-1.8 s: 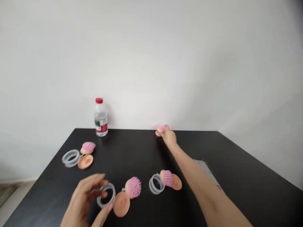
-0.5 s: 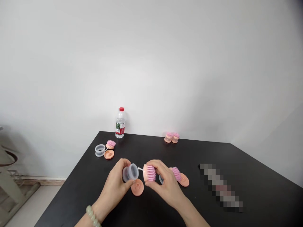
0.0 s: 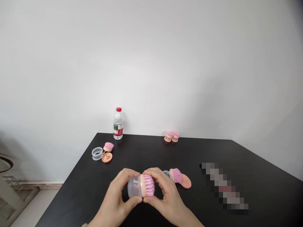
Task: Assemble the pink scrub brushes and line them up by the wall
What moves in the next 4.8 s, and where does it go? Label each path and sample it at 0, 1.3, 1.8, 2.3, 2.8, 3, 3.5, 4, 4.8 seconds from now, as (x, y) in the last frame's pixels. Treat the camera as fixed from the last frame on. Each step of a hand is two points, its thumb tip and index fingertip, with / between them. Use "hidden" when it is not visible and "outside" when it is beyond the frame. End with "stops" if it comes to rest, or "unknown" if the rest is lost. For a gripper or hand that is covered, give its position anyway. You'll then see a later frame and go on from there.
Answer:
pink bristle brush head: (147, 185) (147, 185) (143, 182) (144, 180) (145, 183) (145, 185) (122, 162) (120, 169) (127, 180)
clear plastic brush body: (134, 187) (134, 188) (127, 187) (126, 185) (130, 186) (132, 188) (120, 174) (127, 173) (135, 182)
peach round brush cap: hidden hidden hidden hidden hidden hidden (137, 191) (142, 187) (144, 184)
left hand: (144, 197)/(141, 179) (144, 198)/(140, 177) (139, 189)/(137, 175) (138, 188)/(136, 174) (142, 190)/(138, 176) (139, 191)/(139, 181) (127, 169)/(123, 158) (132, 175)/(124, 161) (141, 188)/(133, 172)
right hand: (142, 200)/(143, 176) (147, 200)/(147, 170) (142, 196)/(146, 163) (141, 199)/(145, 165) (144, 193)/(144, 167) (143, 193)/(145, 170) (139, 201)/(135, 177) (147, 197)/(137, 183) (144, 194)/(147, 172)

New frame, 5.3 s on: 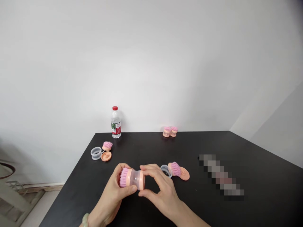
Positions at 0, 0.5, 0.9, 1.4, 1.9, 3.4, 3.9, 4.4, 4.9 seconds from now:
pink bristle brush head: (125, 178) (126, 178) (126, 179) (124, 177) (127, 182) (157, 129) stops
clear plastic brush body: (135, 179) (135, 180) (134, 181) (134, 178) (138, 182) hidden (159, 132) stops
peach round brush cap: (142, 180) (141, 182) (141, 185) (141, 178) (145, 181) (158, 134) stops
left hand: (139, 185)/(131, 171) (138, 183)/(132, 177) (138, 183)/(133, 180) (138, 186)/(130, 173) (142, 192)/(132, 173) unknown
right hand: (137, 192)/(142, 175) (141, 189)/(141, 180) (143, 193)/(140, 185) (144, 204)/(143, 166) (141, 188)/(140, 176) (158, 131)/(159, 128) (160, 128)/(161, 124) (176, 167)/(168, 150) (176, 178)/(169, 163)

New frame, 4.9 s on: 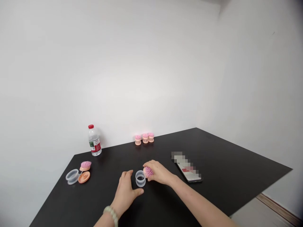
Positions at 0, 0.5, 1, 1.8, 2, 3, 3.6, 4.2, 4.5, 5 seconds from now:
pink bristle brush head: (148, 172) (139, 174) (120, 188) (120, 204) (122, 198) (122, 201) (121, 203) (121, 199) (122, 197) (121, 201)
clear plastic brush body: (141, 178) (125, 189) (108, 190) (107, 204) (108, 201) stops
left hand: (140, 191)/(135, 173) (130, 196)/(127, 183) (113, 191)/(114, 185) (114, 205)/(115, 203) (115, 205)/(114, 197) (116, 209)/(115, 199) (115, 206)/(116, 202) (113, 208)/(114, 198) (112, 203)/(114, 196) (111, 198)/(116, 197)
right hand: (149, 182)/(143, 169) (137, 180)/(134, 168) (120, 196)/(114, 185) (123, 200)/(110, 202) (116, 213)/(112, 188) (119, 206)/(113, 198) (122, 197)/(112, 206) outside/(115, 187) (116, 208)/(116, 191) (119, 205)/(112, 195)

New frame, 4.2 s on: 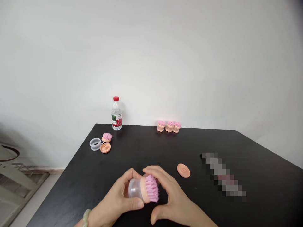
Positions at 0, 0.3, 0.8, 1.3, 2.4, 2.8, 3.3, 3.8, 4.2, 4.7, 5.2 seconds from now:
pink bristle brush head: (150, 189) (150, 187) (151, 192) (151, 191) (148, 186) (148, 185) (148, 185) (132, 172) (126, 175) (130, 179) (129, 179)
clear plastic brush body: (135, 189) (137, 187) (136, 189) (136, 189) (135, 188) (136, 188) (135, 189) (136, 181) (137, 176) (141, 180) (141, 179)
peach round brush cap: (183, 170) (183, 170) (183, 170) (183, 170) (183, 170) (183, 170) (183, 170) (174, 165) (166, 161) (150, 180) (160, 172)
left hand: (148, 206)/(142, 187) (146, 198)/(143, 184) (144, 192)/(146, 187) (146, 196)/(144, 187) (149, 201)/(141, 181) (150, 201)/(141, 181) (146, 196)/(142, 186) (135, 178)/(132, 165) (140, 182)/(132, 167) (145, 188)/(137, 175) (144, 186)/(136, 175)
right hand: (147, 225)/(143, 173) (145, 200)/(145, 179) (150, 198)/(144, 187) (148, 203)/(144, 185) (148, 197)/(144, 171) (146, 199)/(145, 168) (147, 195)/(145, 172) (176, 176)/(169, 161) (166, 165)/(161, 158) (147, 192)/(147, 172) (159, 180)/(160, 170)

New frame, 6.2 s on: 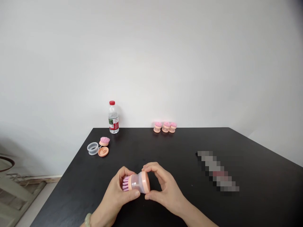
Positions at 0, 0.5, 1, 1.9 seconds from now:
right hand: (142, 197)/(144, 174) (140, 207)/(142, 176) (155, 196)/(143, 171) (139, 197)/(138, 171)

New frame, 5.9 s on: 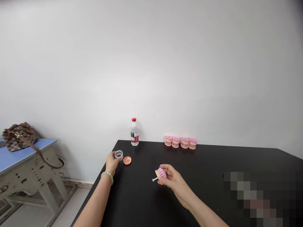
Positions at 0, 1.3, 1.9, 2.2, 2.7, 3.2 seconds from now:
pink bristle brush head: (161, 174) (160, 182) (160, 183) (160, 184) (159, 188) (160, 187)
right hand: (159, 176)/(160, 168) (158, 189)/(157, 174) (156, 192)/(158, 174) (155, 194)/(156, 176) (159, 191)/(153, 183) (157, 196)/(154, 179)

